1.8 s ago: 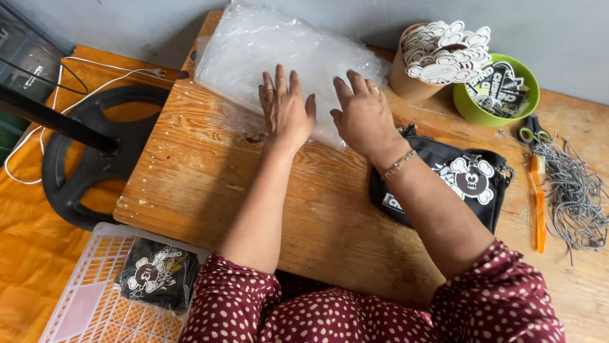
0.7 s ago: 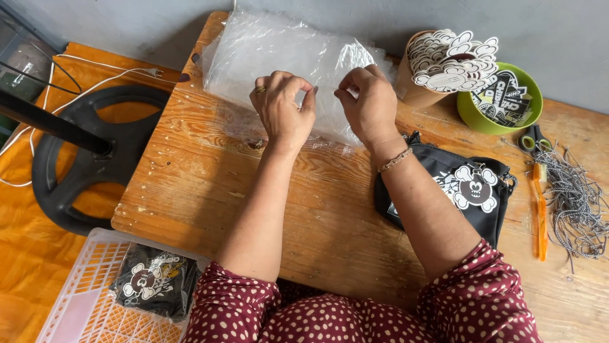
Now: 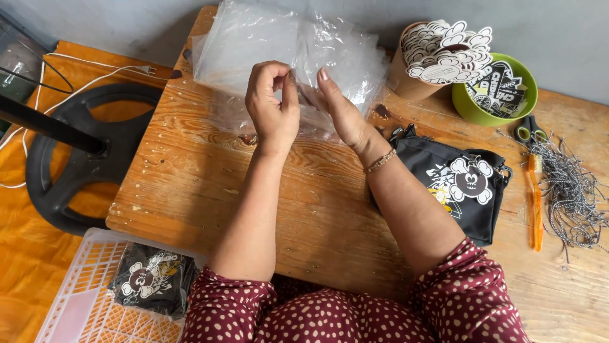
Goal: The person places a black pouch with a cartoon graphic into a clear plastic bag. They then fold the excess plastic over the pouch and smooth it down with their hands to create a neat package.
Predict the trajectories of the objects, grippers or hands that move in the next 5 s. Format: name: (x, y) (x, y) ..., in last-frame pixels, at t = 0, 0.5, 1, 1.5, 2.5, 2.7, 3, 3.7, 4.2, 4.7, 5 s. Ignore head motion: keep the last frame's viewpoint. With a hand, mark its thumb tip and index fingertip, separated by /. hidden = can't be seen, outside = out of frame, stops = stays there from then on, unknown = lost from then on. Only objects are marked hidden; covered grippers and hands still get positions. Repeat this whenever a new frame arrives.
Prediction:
clear plastic bag: (319, 65) (324, 64) (316, 68) (322, 132) (420, 154) (421, 155) (451, 166) (429, 178) (456, 176) (457, 178) (456, 148)
clear plastic bag: hidden hidden (276, 49) (243, 68) (375, 97) (390, 112) (404, 143) (405, 154) (431, 153) (431, 154) (411, 102)
left hand: (286, 76)/(289, 75) (287, 73)/(290, 72) (261, 74)/(259, 63) (265, 68)/(280, 52) (349, 101)/(346, 97) (371, 117)/(368, 113) (389, 153)/(394, 149) (376, 128)/(377, 127) (388, 126)/(388, 134) (401, 146)/(405, 131) (354, 91)/(363, 97)
right hand: (319, 71)/(298, 73) (312, 83)/(304, 100) (311, 102)/(308, 90) (363, 76)/(335, 73) (441, 163)/(436, 165) (451, 179)/(443, 170) (519, 137)/(516, 129) (489, 170)/(492, 158) (520, 172)/(519, 163) (519, 147)/(513, 174) (554, 148)/(507, 120)

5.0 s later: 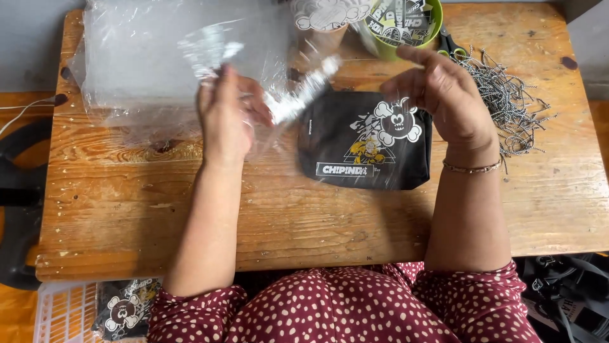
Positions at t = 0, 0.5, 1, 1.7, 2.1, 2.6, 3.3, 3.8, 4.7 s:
black pouch with cartoon graphic: (365, 139) (365, 139) (365, 139) (365, 139) (365, 139) (365, 139) (365, 139) (365, 139) (367, 158)
clear plastic bag: (347, 100) (318, 91) (316, 96) (290, 111) (282, 110) (284, 109) (277, 99) (268, 95) (264, 99)
clear plastic bag: (243, 71) (225, 68) (214, 69) (214, 69) (214, 69) (214, 69) hidden hidden hidden
left hand: (226, 69)/(243, 72) (227, 95)/(194, 78) (235, 105)/(182, 73) (345, 135)/(340, 134) (356, 140)/(340, 129) (357, 131)/(331, 110) (311, 124)/(310, 111) (297, 112)/(313, 119) (299, 113)/(308, 121)
right hand: (433, 72)/(400, 52) (384, 119)/(375, 100) (372, 129)/(371, 127) (368, 129)/(371, 116) (354, 112)/(357, 112) (355, 116)/(363, 110) (386, 118)/(372, 100) (368, 106)/(376, 84) (369, 132)/(385, 119)

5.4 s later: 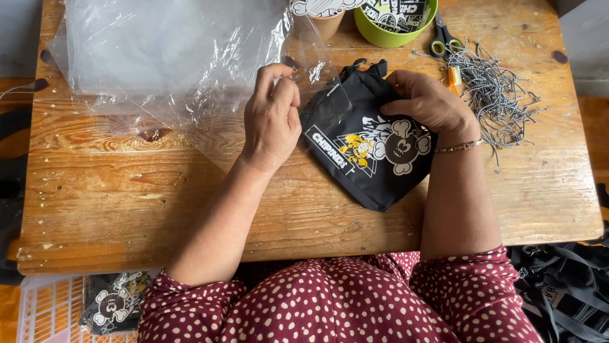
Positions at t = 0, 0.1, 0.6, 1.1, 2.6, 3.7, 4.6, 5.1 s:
black pouch with cartoon graphic: (367, 138) (370, 137) (390, 137) (415, 120) (359, 147) (345, 130) (335, 127) (336, 130)
clear plastic bag: (247, 84) (247, 85) (252, 87) (243, 86) (241, 95) (244, 93) (245, 90) (245, 86)
left hand: (285, 94)/(290, 105) (290, 95)/(296, 107) (294, 99)/(307, 96) (295, 96)/(301, 78) (319, 95)/(317, 92) (333, 116)/(312, 92) (325, 118)/(308, 90) (333, 123)/(321, 93)
right hand: (378, 112)/(376, 95) (384, 109)/(381, 95) (412, 118)/(407, 101) (448, 109)/(451, 89) (372, 132)/(375, 111) (376, 117)/(382, 110) (375, 99)/(407, 77) (360, 105)/(372, 79)

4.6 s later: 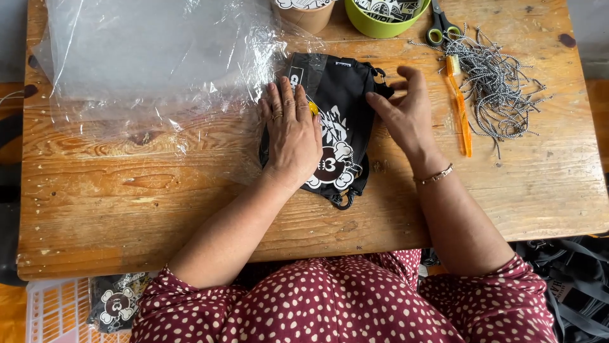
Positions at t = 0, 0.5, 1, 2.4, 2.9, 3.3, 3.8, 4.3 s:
black pouch with cartoon graphic: (325, 126) (326, 129) (339, 142) (336, 131) (347, 138) (351, 135) (346, 130) (345, 130)
clear plastic bag: (233, 91) (233, 86) (256, 88) (279, 72) (290, 74) (300, 68) stops
left hand: (316, 116)/(299, 87) (325, 121)/(312, 90) (346, 136)/(335, 100) (325, 140)/(309, 107) (288, 163)/(284, 140) (294, 165)/(288, 149) (289, 147)/(284, 146) (292, 154)/(286, 151)
right hand: (369, 95)/(402, 71) (352, 101)/(365, 73) (372, 116)/(369, 84) (361, 99)/(359, 68) (385, 112)/(390, 81) (393, 106)/(405, 87) (394, 99)/(409, 89) (403, 97)/(414, 88)

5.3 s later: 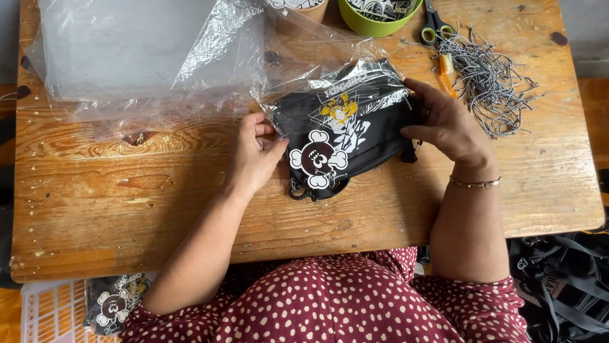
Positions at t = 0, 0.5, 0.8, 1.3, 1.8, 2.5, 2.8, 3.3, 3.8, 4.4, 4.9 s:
black pouch with cartoon graphic: (343, 127) (343, 122) (344, 123) (343, 122) (342, 118) (339, 112) (339, 112) (338, 110) (340, 112) (335, 119) (337, 122)
left hand: (285, 139)/(261, 117) (295, 156)/(266, 123) (295, 149)/(271, 125) (289, 151)/(266, 115) (288, 150)/(264, 124) (301, 153)/(269, 116) (311, 163)/(269, 115) (298, 138)/(271, 118) (309, 158)/(266, 119) (291, 152)/(275, 135) (285, 149)/(269, 129)
right hand: (399, 137)/(402, 80) (396, 114)/(407, 79) (404, 117)/(419, 75) (403, 114)/(426, 87) (391, 105)/(407, 78) (387, 108)/(404, 95) (386, 108)/(402, 96) (385, 108)/(407, 85) (397, 107)/(409, 70) (403, 97)/(397, 65) (388, 85)/(390, 76)

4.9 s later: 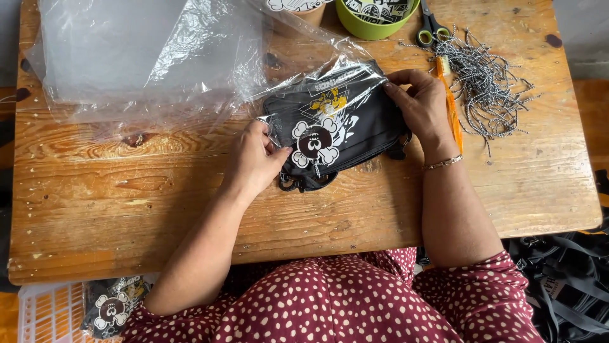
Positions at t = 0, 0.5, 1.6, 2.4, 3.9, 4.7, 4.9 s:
clear plastic bag: (297, 65) (301, 64) (302, 64) (301, 60) (302, 66) (304, 76) (305, 75)
left hand: (283, 150)/(267, 131) (283, 149)/(269, 130) (274, 138)/(269, 133) (285, 150)/(278, 132) (283, 151)/(277, 151) (292, 174)/(288, 176) (292, 169)/(286, 171)
right hand: (385, 86)/(386, 77) (392, 101)/(399, 88) (387, 130)/(396, 85) (383, 109)/(396, 84) (390, 106)/(403, 99) (398, 97)/(409, 97) (397, 92)/(410, 91)

